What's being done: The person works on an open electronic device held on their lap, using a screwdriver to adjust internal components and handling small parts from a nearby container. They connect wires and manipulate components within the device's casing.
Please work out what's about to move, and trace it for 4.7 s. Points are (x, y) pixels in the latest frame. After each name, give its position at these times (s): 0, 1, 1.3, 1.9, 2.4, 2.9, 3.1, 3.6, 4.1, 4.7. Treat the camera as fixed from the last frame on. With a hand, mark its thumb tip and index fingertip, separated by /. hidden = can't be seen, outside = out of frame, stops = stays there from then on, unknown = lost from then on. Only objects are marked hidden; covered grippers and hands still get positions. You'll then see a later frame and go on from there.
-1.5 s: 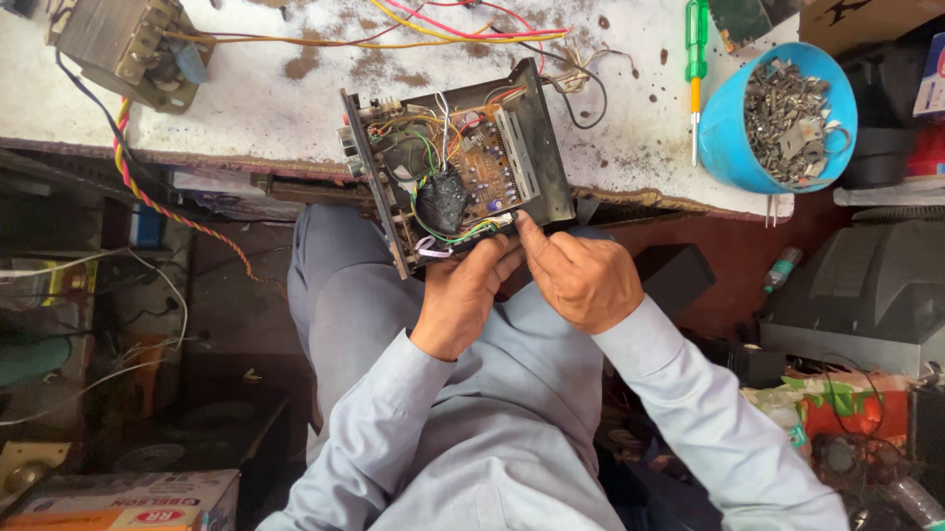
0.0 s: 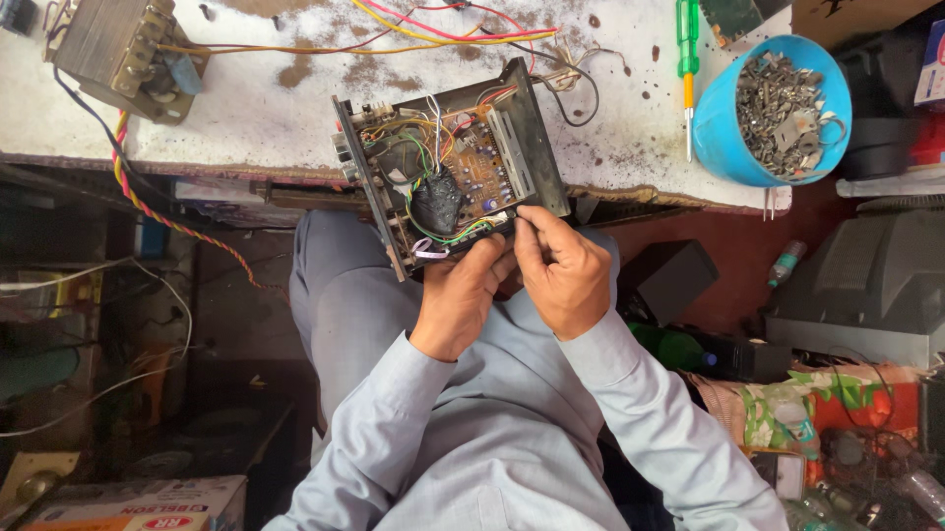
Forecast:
left hand: (494, 239)/(500, 217) (493, 239)/(498, 216) (490, 239)/(496, 229) (489, 242)/(489, 224) (491, 242)/(492, 227) (504, 299)/(510, 278) (507, 265)/(530, 224) (515, 255)/(529, 207) (507, 259)/(529, 208) (500, 259)/(530, 204)
right hand: (521, 225)/(524, 207) (524, 232)/(527, 210) (535, 244)/(530, 232) (535, 229)/(521, 224) (540, 225)/(520, 220) (535, 217)/(510, 215) (537, 222)/(508, 210) (535, 225)/(507, 213) (540, 226)/(513, 209) (537, 224)/(516, 210)

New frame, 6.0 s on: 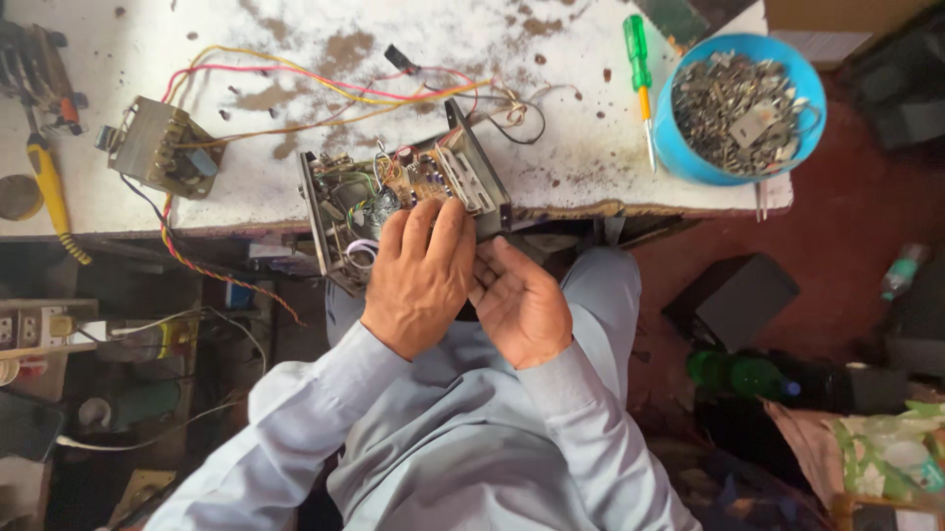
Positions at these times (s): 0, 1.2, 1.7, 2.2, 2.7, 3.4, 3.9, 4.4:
open black electronic device with circuit board: (405, 192) (362, 133) (354, 131) (351, 133) (349, 133) (347, 132) (354, 131) (368, 142)
green and yellow screwdriver: (642, 89) (645, 31) (699, 93) (510, 251) (500, 246) (498, 246) (502, 243) (496, 250)
left hand: (463, 260)/(462, 208) (424, 131)/(403, 98) (415, 138)/(396, 100) (413, 140)/(395, 103) (412, 142)/(392, 110) (410, 142)/(393, 107) (419, 143)/(399, 113) (424, 149)/(410, 121)
right hand: (507, 242)/(483, 236) (608, 66)/(636, 41) (706, 102)/(764, 83) (521, 279)/(557, 294) (509, 277)/(546, 295) (501, 268)/(518, 251) (525, 240)/(502, 256) (517, 252)/(491, 286)

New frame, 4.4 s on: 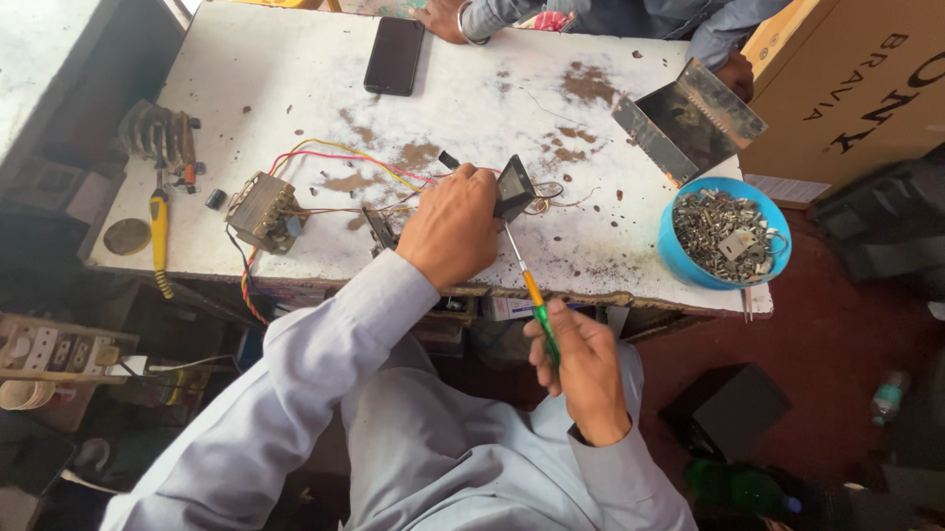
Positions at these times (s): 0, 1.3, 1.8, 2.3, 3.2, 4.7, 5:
open black electronic device with circuit board: (450, 212) (466, 228) (464, 227) (465, 227) (459, 225) (445, 240) (451, 246)
green and yellow screwdriver: (537, 305) (532, 333) (542, 338) (548, 326) (539, 327) (606, 236) (609, 237)
left hand: (491, 221)/(484, 200) (508, 273)/(514, 233) (504, 256)/(515, 221) (503, 250)/(515, 217) (496, 248)/(508, 222) (494, 284)/(493, 270) (497, 298)/(496, 276)
right hand: (557, 306)/(531, 334) (540, 340)/(530, 336) (564, 326)/(531, 353) (545, 334)/(544, 332) (558, 319)/(537, 348) (580, 290)/(587, 284) (523, 304)/(509, 294)

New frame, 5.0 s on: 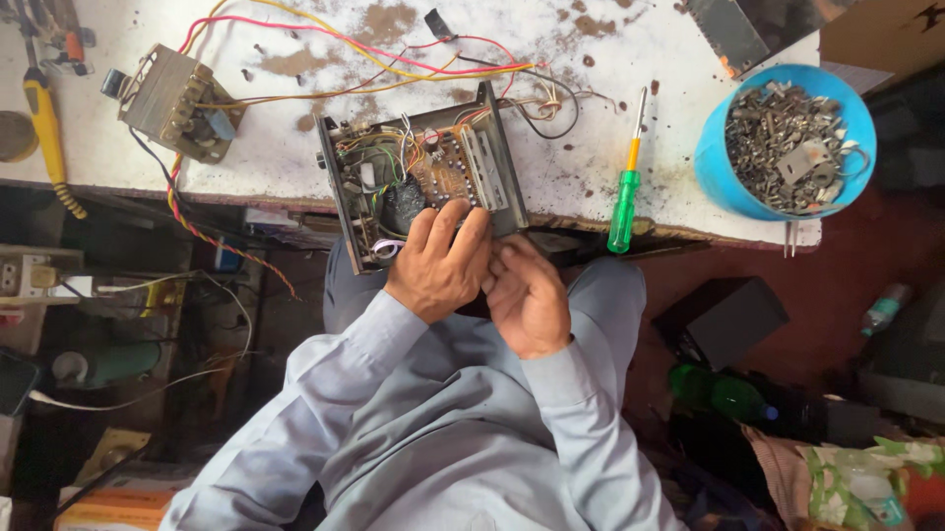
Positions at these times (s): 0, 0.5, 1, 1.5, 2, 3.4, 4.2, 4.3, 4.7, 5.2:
left hand: (480, 246)/(480, 219) (500, 269)/(480, 215) (483, 254)/(481, 211) (497, 248)/(483, 208) (491, 242)/(476, 198) (477, 269)/(484, 245) (476, 238)/(479, 233) (477, 238)/(479, 231) (475, 237)/(478, 229) (476, 236)/(476, 224)
right hand: (512, 251)/(496, 237) (507, 238)/(480, 225) (509, 246)/(485, 235) (512, 244)/(484, 232) (513, 242)/(484, 232) (512, 238)/(487, 229) (507, 230)/(499, 230) stops

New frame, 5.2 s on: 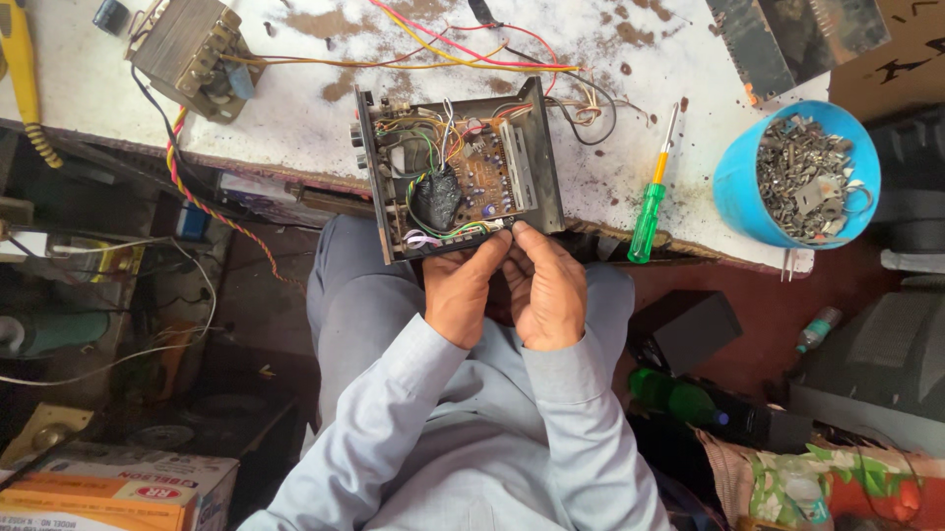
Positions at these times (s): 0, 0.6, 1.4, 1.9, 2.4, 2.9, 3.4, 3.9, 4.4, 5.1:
left hand: (502, 237)/(503, 224) (503, 235)/(505, 236) (497, 235)/(509, 227) (492, 242)/(506, 228) (494, 233)/(518, 226) (505, 234)/(524, 231) (507, 241)/(511, 232) (495, 212)/(515, 221) (506, 214)/(512, 213) (488, 255)/(498, 249)
right hand: (527, 231)/(523, 227) (518, 248)/(523, 215) (513, 227)/(518, 219) (565, 252)/(569, 248) (542, 246)/(549, 236) (549, 256)/(556, 246) (520, 261)/(526, 245) (508, 265)/(507, 242) (504, 246)/(507, 237) (520, 263)/(518, 235)

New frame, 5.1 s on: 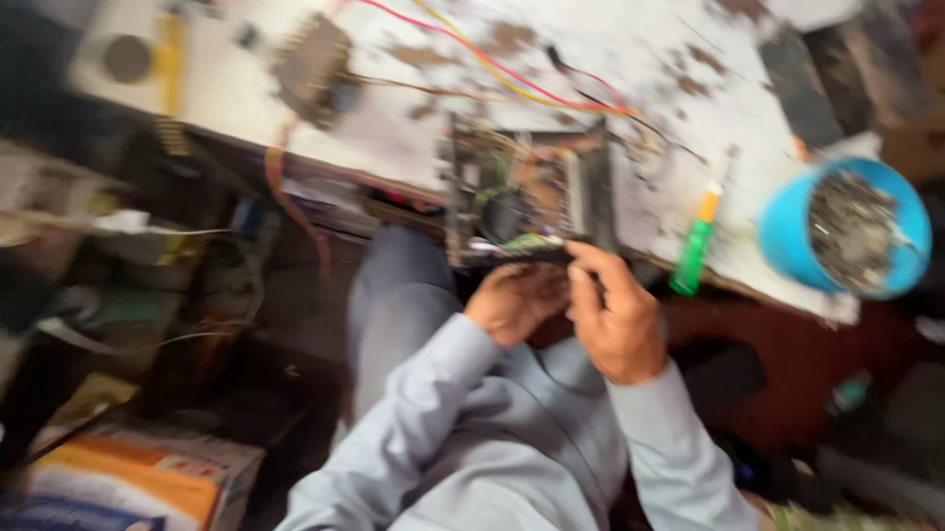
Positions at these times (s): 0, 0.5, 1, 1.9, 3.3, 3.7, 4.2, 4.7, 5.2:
small flat metal plate: (876, 237) (876, 237) (876, 237) (876, 237) (876, 237) (876, 237) (869, 216) (908, 256) (901, 262)
left hand: (537, 270)/(548, 266) (576, 319)/(582, 324) (720, 318)/(720, 305) (702, 229)/(708, 216) (685, 210)/(703, 192) (675, 215)/(694, 196) stops
right hand: (577, 271)/(577, 245) (706, 299)/(705, 299) (763, 319)/(758, 309) (714, 247)/(728, 236) outside outside (868, 236)/(860, 216) (933, 245)/(928, 230) (921, 253)/(912, 238)

